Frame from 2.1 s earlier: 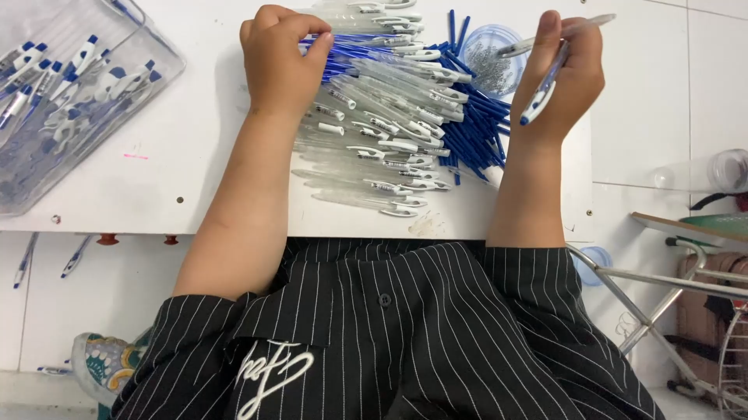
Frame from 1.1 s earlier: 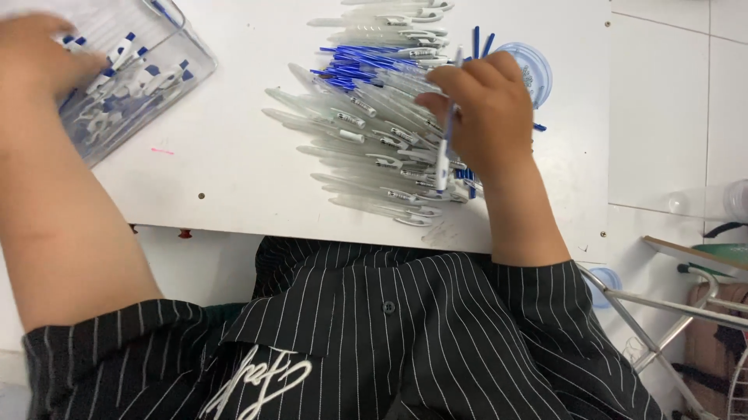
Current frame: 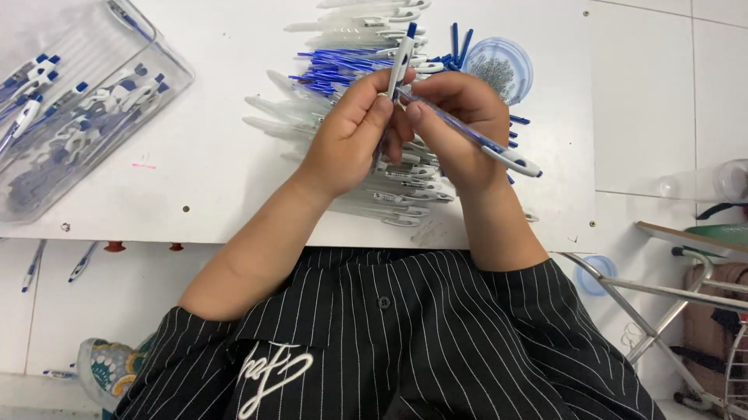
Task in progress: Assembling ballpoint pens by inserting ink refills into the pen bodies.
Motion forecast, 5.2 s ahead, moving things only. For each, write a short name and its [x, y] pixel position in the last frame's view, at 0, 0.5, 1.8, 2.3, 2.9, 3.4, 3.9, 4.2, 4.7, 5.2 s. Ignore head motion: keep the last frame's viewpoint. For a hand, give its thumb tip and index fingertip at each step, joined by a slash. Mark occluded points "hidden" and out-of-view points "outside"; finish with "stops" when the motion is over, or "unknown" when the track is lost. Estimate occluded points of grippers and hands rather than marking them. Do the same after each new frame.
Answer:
white and blue ballpoint pen: [473, 135] [503, 129] [478, 142] [520, 129] [500, 170] [585, 124] [618, 114] [572, 103] [396, 138] [580, 187]
clear pen with white clip: [394, 93] [380, 126] [400, 144] [380, 147] [424, 120] [527, 79] [585, 68] [567, 65] [383, 81] hidden
dark blue pen plug: [411, 30] [409, 63] [443, 73] [497, 122] [564, 182] [564, 182] [564, 182] [564, 182] [564, 182] [558, 188]
thin blue ink refill: hidden hidden hidden hidden hidden [411, 110] [364, 68] [348, 55] hidden hidden
left hand: [389, 99]/[411, 77] [388, 130]/[401, 72] [411, 156]/[425, 87] [394, 115]/[413, 87] [377, 104]/[371, 101] [392, 112]/[404, 113] [344, 64]/[348, 58] [334, 54]/[339, 52] [325, 61]/[325, 52] [289, 53]/[288, 45]
right hand: [409, 109]/[414, 100] [468, 75]/[434, 61] [430, 88]/[418, 78] [484, 115]/[493, 100] [431, 136]/[433, 114] [568, 60]/[532, 74] [624, 50]/[584, 67] [574, 45]/[564, 65] [371, 101]/[390, 83] [549, 171]/[569, 178]

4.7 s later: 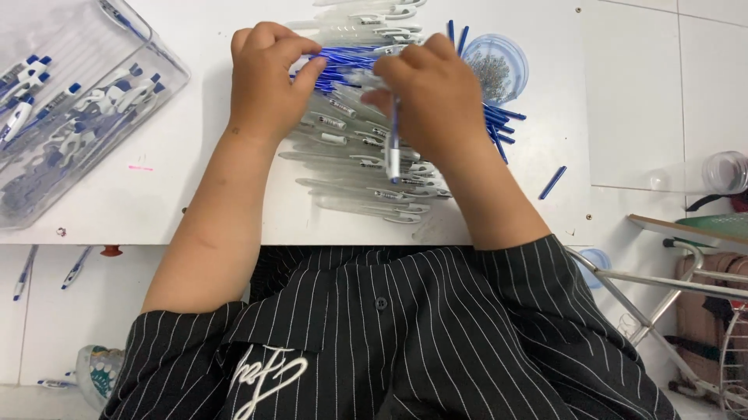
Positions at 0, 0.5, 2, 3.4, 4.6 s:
white and blue ballpoint pen: [394, 134] [575, 180] [671, 140] [530, 123] [481, 150]
dark blue pen plug: [553, 182] [554, 180] [519, 145] stops
dark blue pen plug: hidden hidden hidden [432, 87] [428, 69]
left hand: [320, 58]/[320, 49] [285, 50]/[284, 41] [65, 52]/[81, 52] [417, 100]/[429, 86] [412, 94]/[432, 82]
right hand: [368, 97]/[387, 79] [544, 164]/[564, 172] [628, 114]/[605, 108] [491, 95]/[469, 80] [436, 118]/[423, 101]

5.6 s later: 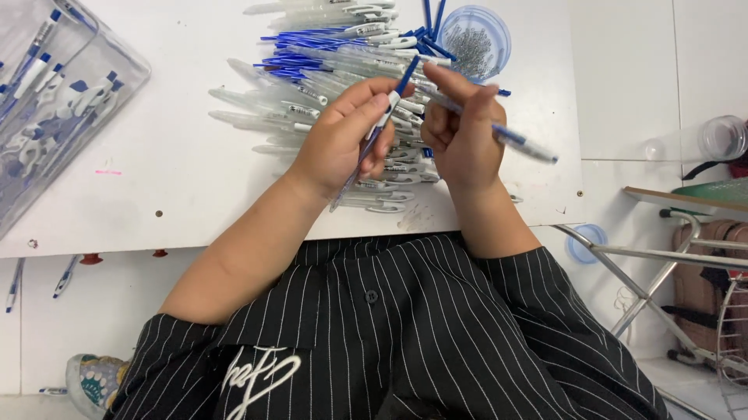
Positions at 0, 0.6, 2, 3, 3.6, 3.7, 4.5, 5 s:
white and blue ballpoint pen: [497, 131] [458, 158] [476, 141] [453, 153] [479, 149] [496, 126] [497, 114] [454, 156]
clear pen with white clip: [367, 146] [373, 138] [364, 145] [371, 134] [372, 128] [373, 135] [356, 144] [400, 106]
left hand: [387, 99]/[410, 91] [384, 95]/[407, 76] [380, 93]/[397, 84] [381, 96]/[397, 80] [384, 102]/[407, 76] [388, 106]/[412, 83] [360, 92]/[379, 85] [341, 78]/[341, 79]
right hand: [489, 87]/[428, 68] [423, 127]/[397, 95] [418, 107]/[400, 85] [404, 114]/[399, 102] [435, 99]/[433, 74] [481, 69]/[457, 38] [461, 84]/[468, 93] [403, 125]/[410, 97]

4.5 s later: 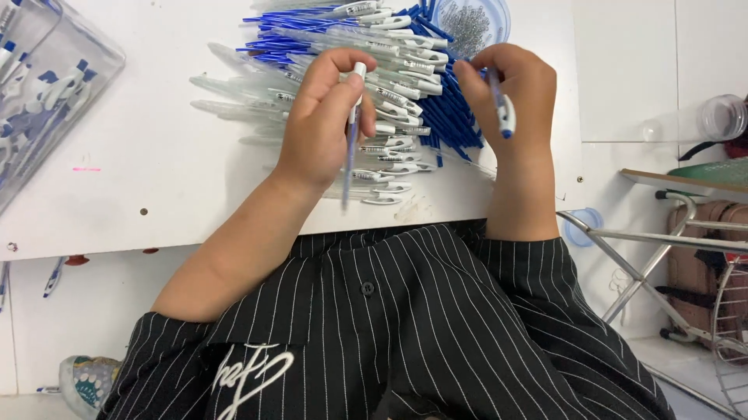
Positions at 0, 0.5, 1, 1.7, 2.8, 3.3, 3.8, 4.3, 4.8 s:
white and blue ballpoint pen: [499, 98] [456, 146] [574, 91] [538, 66] [358, 112] [463, 126] [586, 124] [445, 107] [434, 115]
clear pen with white clip: [352, 134] [398, 92] [523, 36] [453, 59] [331, 52] hidden hidden hidden hidden
thin blue ink refill: hidden hidden [399, 84] [378, 56] hidden hidden hidden hidden hidden
clear pen with white clip: hidden hidden hidden hidden hidden hidden hidden [356, 60] [353, 76]
left hand: [355, 78]/[374, 70] [334, 63]/[334, 64] [379, 91]/[393, 88] [345, 69]/[359, 62] [236, 6]/outside [28, 83]/outside outside/[51, 20] [358, 76]/[375, 53] [361, 102]/[350, 68]
right hand: [461, 67]/[468, 77] [401, 113]/[408, 83] [568, 18]/[532, 34] [436, 28]/[437, 50] [341, 84]/[353, 61] [445, 81]/[462, 73] [540, 49]/[529, 29] [378, 78]/[378, 57] [373, 79]/[371, 71]

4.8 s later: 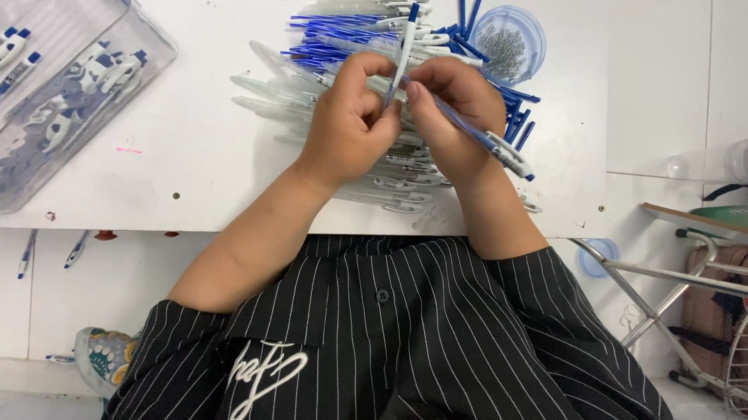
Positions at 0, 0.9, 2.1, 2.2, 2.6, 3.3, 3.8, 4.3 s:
white and blue ballpoint pen: [470, 128] [507, 111] [601, 99] [590, 95] [534, 124] [518, 157] [638, 97] [547, 134]
clear pen with white clip: [394, 84] [385, 119] [399, 141] [400, 130] [379, 105] [471, 99] [585, 36] [467, 67]
dark blue pen plug: [414, 12] [437, 35] [546, 33] [536, 62] hidden hidden hidden hidden
left hand: [398, 109]/[392, 76] [388, 141]/[419, 61] [403, 158]/[448, 79] [411, 146]/[439, 67] [388, 82]/[414, 78] [391, 88]/[410, 86] [418, 125]/[436, 125] [416, 125]/[431, 119]
right hand: [414, 88]/[412, 81] [452, 72]/[417, 63] [544, 24]/[526, 32] [526, 51]/[524, 46] [492, 87]/[502, 62] [468, 104]/[457, 92] [628, 16]/[585, 28] [463, 91]/[457, 107]

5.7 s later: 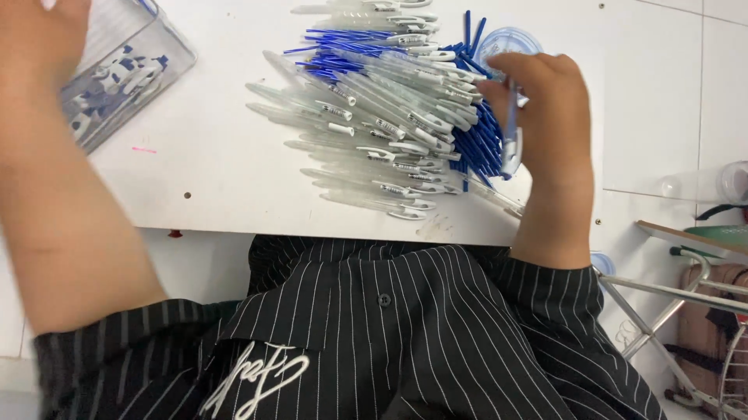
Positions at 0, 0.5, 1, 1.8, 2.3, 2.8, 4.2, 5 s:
white and blue ballpoint pen: [512, 126] [533, 138] [496, 170] [511, 154] [533, 154] [510, 153] [564, 144] [506, 163]
clear pen with white clip: hidden hidden [414, 113] [393, 152] [384, 166] [389, 164] [381, 156] [408, 138]
dark blue pen plug: hidden hidden [431, 41] [421, 89] [436, 93] [433, 85] hidden hidden
right hand: [478, 88]/[486, 63] [495, 91]/[501, 86] [430, 136]/[436, 115] [462, 106]/[439, 92] [486, 103]/[451, 84] [445, 117]/[426, 95] [523, 101]/[522, 93] [461, 123]/[476, 86]

